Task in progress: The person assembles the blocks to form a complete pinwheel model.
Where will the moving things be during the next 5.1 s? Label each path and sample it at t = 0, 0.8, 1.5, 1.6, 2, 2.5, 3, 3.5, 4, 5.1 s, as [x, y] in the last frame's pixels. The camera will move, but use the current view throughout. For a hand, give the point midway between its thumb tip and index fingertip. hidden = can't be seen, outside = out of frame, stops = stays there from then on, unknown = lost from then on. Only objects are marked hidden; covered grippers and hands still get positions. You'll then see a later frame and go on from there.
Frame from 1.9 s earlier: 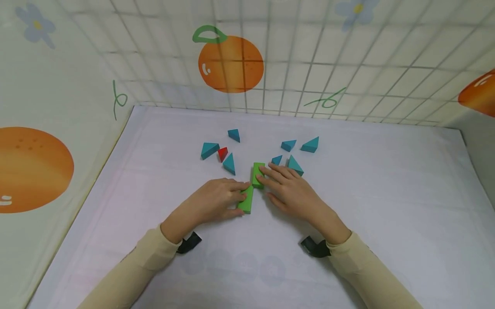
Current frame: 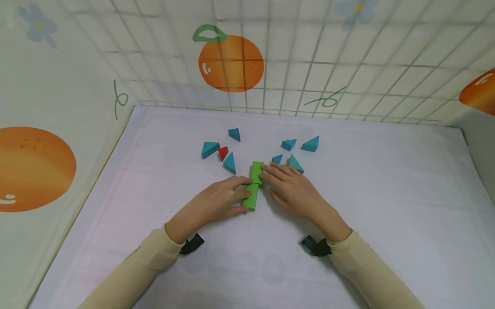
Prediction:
left hand: [248, 203] [250, 202] [250, 203] [250, 203] [250, 203] [250, 203] [252, 202] [251, 200] [252, 197] [252, 192]
right hand: [263, 183] [261, 184] [262, 185] [262, 185] [262, 184] [270, 172] [275, 170] stops

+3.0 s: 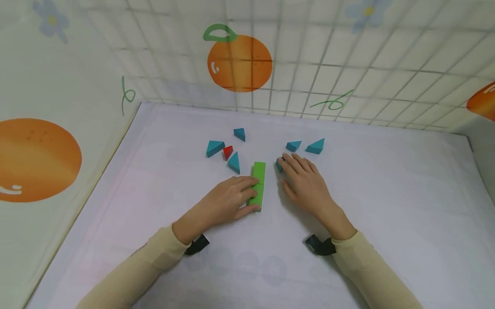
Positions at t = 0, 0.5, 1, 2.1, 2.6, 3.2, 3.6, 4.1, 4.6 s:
left hand: [256, 201] [255, 200] [257, 197] [256, 192] stops

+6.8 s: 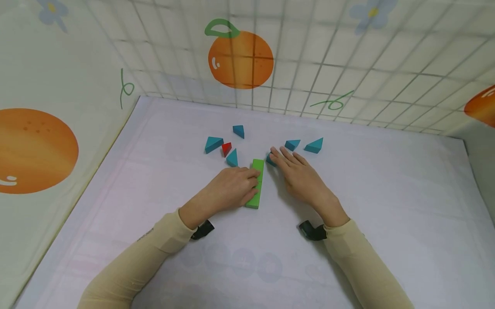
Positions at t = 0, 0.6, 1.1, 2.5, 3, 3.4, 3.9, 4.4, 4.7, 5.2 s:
small blue triangular block: [271, 160] [268, 160] [268, 160] [266, 159] [265, 159] [263, 157] [260, 156] [258, 155] stops
right hand: [276, 163] [272, 165] [271, 165] [269, 164] [269, 164] [266, 162] [263, 162] [261, 164] stops

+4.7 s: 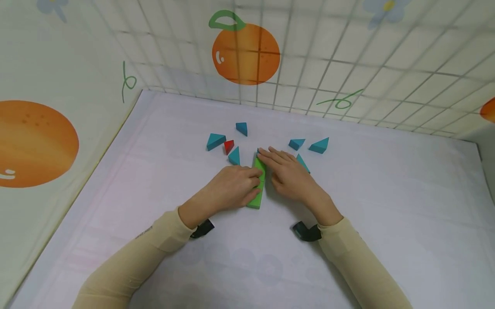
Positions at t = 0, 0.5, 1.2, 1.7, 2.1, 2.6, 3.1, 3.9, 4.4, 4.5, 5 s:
large teal triangular block: [302, 164] [302, 164] [302, 164] [302, 164] [302, 164] [297, 166] [294, 161] [289, 159] [285, 157] stops
right hand: [264, 164] [263, 164] [270, 162] [302, 155] [300, 163] [299, 174] [296, 170] [292, 168] [288, 168] stops

